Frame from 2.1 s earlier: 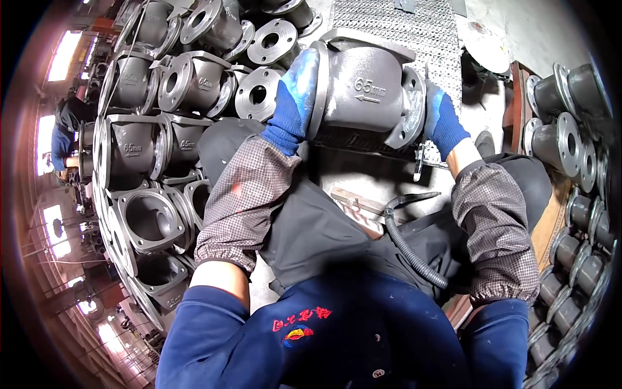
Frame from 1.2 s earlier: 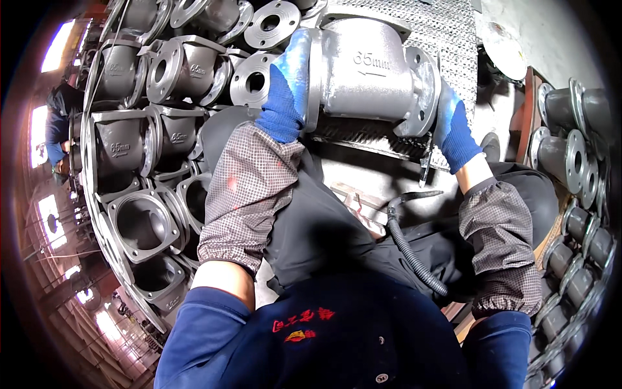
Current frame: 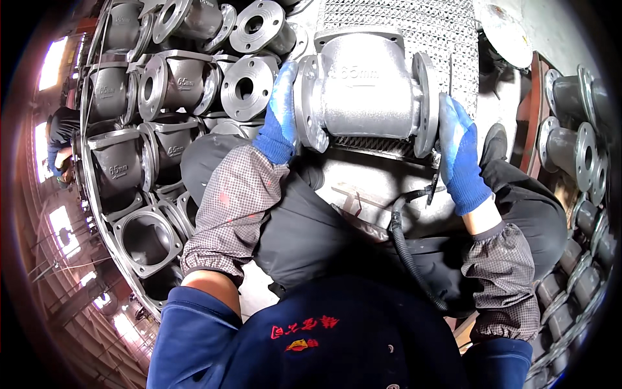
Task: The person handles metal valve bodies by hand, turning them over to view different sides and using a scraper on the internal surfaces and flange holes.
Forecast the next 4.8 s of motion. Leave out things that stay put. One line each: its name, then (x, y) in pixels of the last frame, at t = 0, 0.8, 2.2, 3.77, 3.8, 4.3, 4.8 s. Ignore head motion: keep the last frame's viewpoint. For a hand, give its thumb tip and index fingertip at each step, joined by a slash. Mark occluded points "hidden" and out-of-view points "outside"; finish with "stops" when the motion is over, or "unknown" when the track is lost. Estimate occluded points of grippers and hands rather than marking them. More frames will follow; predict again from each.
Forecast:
gray flanged metal valve body: (364, 89) (372, 99) (363, 75) (362, 75) (364, 76) (427, 101) (410, 118)
long thin metal scraper: (441, 136) (450, 156) (444, 63) (469, 94) (476, 95) (509, 124) (484, 125)
left hand: (292, 63)/(314, 60) (297, 50)/(323, 42) (276, 46)/(301, 45) (334, 20)/(309, 5) (345, 21)/(310, 6) (449, 176)/(481, 143) (355, 41)/(380, 46)
right hand: (444, 98)/(434, 95) (455, 81)/(435, 75) (435, 56)/(419, 55) (460, 54)/(443, 65) (470, 52)/(449, 60) (508, 95)/(489, 95) (476, 102)/(469, 103)

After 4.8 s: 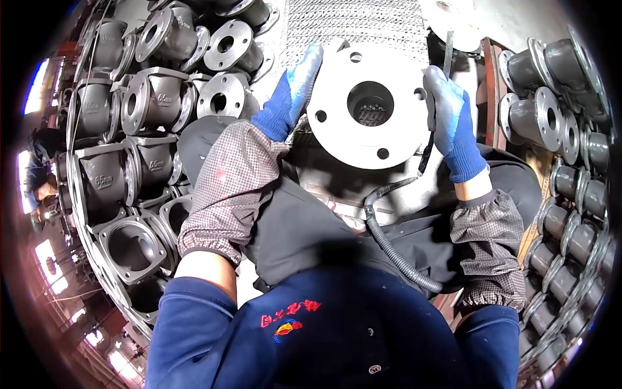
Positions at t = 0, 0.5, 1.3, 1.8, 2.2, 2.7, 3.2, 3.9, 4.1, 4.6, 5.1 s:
gray flanged metal valve body: (369, 105) (333, 104) (316, 77) (346, 77) (371, 76) (337, 105) (329, 110) stops
long thin metal scraper: (437, 102) (407, 88) (388, 71) (421, 86) (435, 98) (406, 132) (403, 63) (380, 50) (385, 53) (388, 46) (386, 55)
left hand: (317, 44)/(339, 48) (282, 65)/(282, 54) (249, 42)/(267, 38) (295, 60)/(311, 55) (321, 48)/(332, 43) (290, 78)/(295, 60) (284, 80)/(288, 70) (288, 78)/(291, 68) (290, 77)/(293, 65) (287, 74)/(290, 68) (286, 71)/(290, 72)
right hand: (426, 83)/(421, 86) (395, 55)/(383, 63) (378, 71)/(386, 55) (413, 59)/(408, 54) (427, 73)/(427, 70) (389, 129)/(389, 107) (391, 66)/(380, 50) (340, 70)/(349, 63) (350, 71)/(356, 65) (353, 64)/(340, 62) (355, 76)/(341, 71)

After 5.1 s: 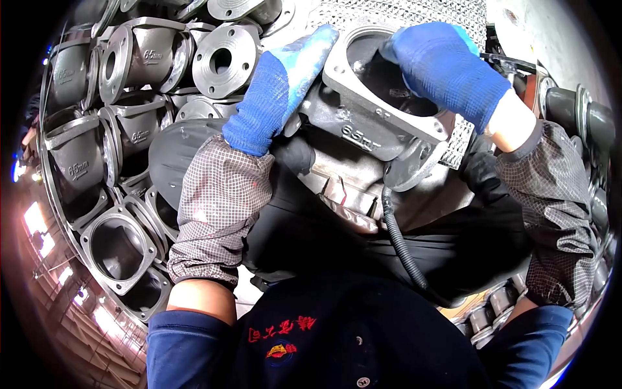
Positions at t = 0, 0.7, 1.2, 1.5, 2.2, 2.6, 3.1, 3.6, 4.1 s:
gray flanged metal valve body: (375, 109) (376, 108) (373, 107) (378, 108) (381, 103) (369, 115) (359, 122) (368, 108) (373, 109)
long thin metal scraper: (457, 56) (447, 61) (455, 56) (464, 53) (473, 51) (450, 122) (440, 112) (462, 115) (508, 102)
left hand: (335, 44)/(332, 41) (333, 48)/(331, 50) (327, 50)/(327, 40) (336, 59)/(339, 32) (336, 51)/(335, 42) (328, 30)/(328, 32) (374, 109)/(365, 101) (323, 49)/(327, 40) (311, 71)/(333, 42)
right hand: (412, 67)/(394, 53) (406, 69)/(404, 63) (406, 58)/(393, 48) (411, 56)/(399, 50) (476, 54)/(463, 33) (435, 111)/(440, 81) (425, 118)/(433, 90) (447, 97)/(447, 76) (497, 94)/(478, 84)

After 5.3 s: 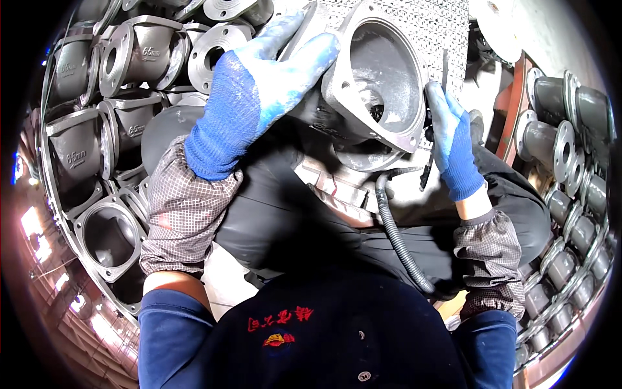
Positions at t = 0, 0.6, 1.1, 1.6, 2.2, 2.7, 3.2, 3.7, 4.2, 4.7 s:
gray flanged metal valve body: (362, 89) (368, 95) (350, 99) (344, 107) (354, 114) (351, 111) (347, 105) (342, 103) (348, 106) (362, 97)
long thin metal scraper: (437, 117) (450, 126) (462, 99) (462, 89) (471, 103) (469, 98) (463, 90) (462, 88) (471, 84) (473, 74)
left hand: (300, 66)/(326, 41) (325, 69)/(347, 49) (339, 46)/(363, 14) (353, 38)/(392, 10) (378, 41)/(414, 16) (354, 41)/(395, 17) (350, 41)/(389, 13) (344, 42)/(376, 17) (359, 39)/(398, 7) (351, 42)/(376, 12)
right hand: (432, 91)/(423, 87) (463, 96)/(428, 95) (431, 86)/(432, 82) (419, 80)/(440, 79) (429, 97)/(433, 93) (422, 102)/(427, 98) (415, 90)/(424, 84) (418, 94)/(419, 90) (422, 94)/(424, 90) (453, 67)/(431, 53)

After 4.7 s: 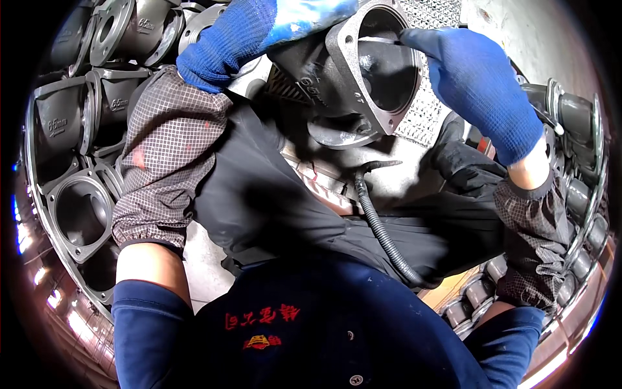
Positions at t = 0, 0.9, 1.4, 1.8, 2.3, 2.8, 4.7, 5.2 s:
gray flanged metal valve body: (348, 72) (343, 68) (317, 57) (316, 54) (323, 51) (345, 38) (342, 62) (334, 58)
long thin metal scraper: (457, 60) (463, 71) (410, 146) (391, 114) (403, 91) (391, 112) (416, 97) (401, 102)
left hand: (342, 19)/outside (312, 27)/(347, 10) (268, 19)/outside (272, 12)/outside outside (311, 7)/outside outside outside
right hand: (438, 52)/(416, 39) (404, 58)/(395, 55) (409, 112)/(394, 96) (398, 66)/(377, 74) (401, 55)/(398, 47) (420, 48)/(399, 43) (434, 51)/(416, 41) (419, 28)/(397, 34)

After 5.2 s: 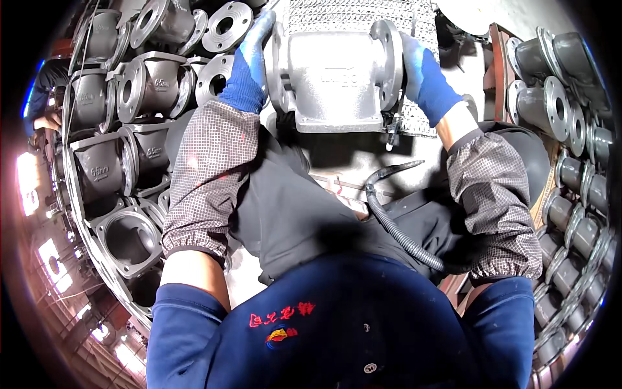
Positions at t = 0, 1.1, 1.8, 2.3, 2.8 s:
gray flanged metal valve body: (335, 78) (338, 81) (382, 75) (395, 60) (393, 78)
long thin metal scraper: (400, 102) (425, 107) (440, 112) (486, 103) (467, 102)
left hand: (267, 15)/(286, 12) (265, 37)/(276, 36) (392, 7)/outside (436, 132)/(455, 91) (316, 22)/(315, 17)
right hand: (395, 29)/(379, 40) (412, 77)/(401, 78) (439, 84)/(424, 87) (483, 77)/(465, 75) (461, 55)/(451, 73)

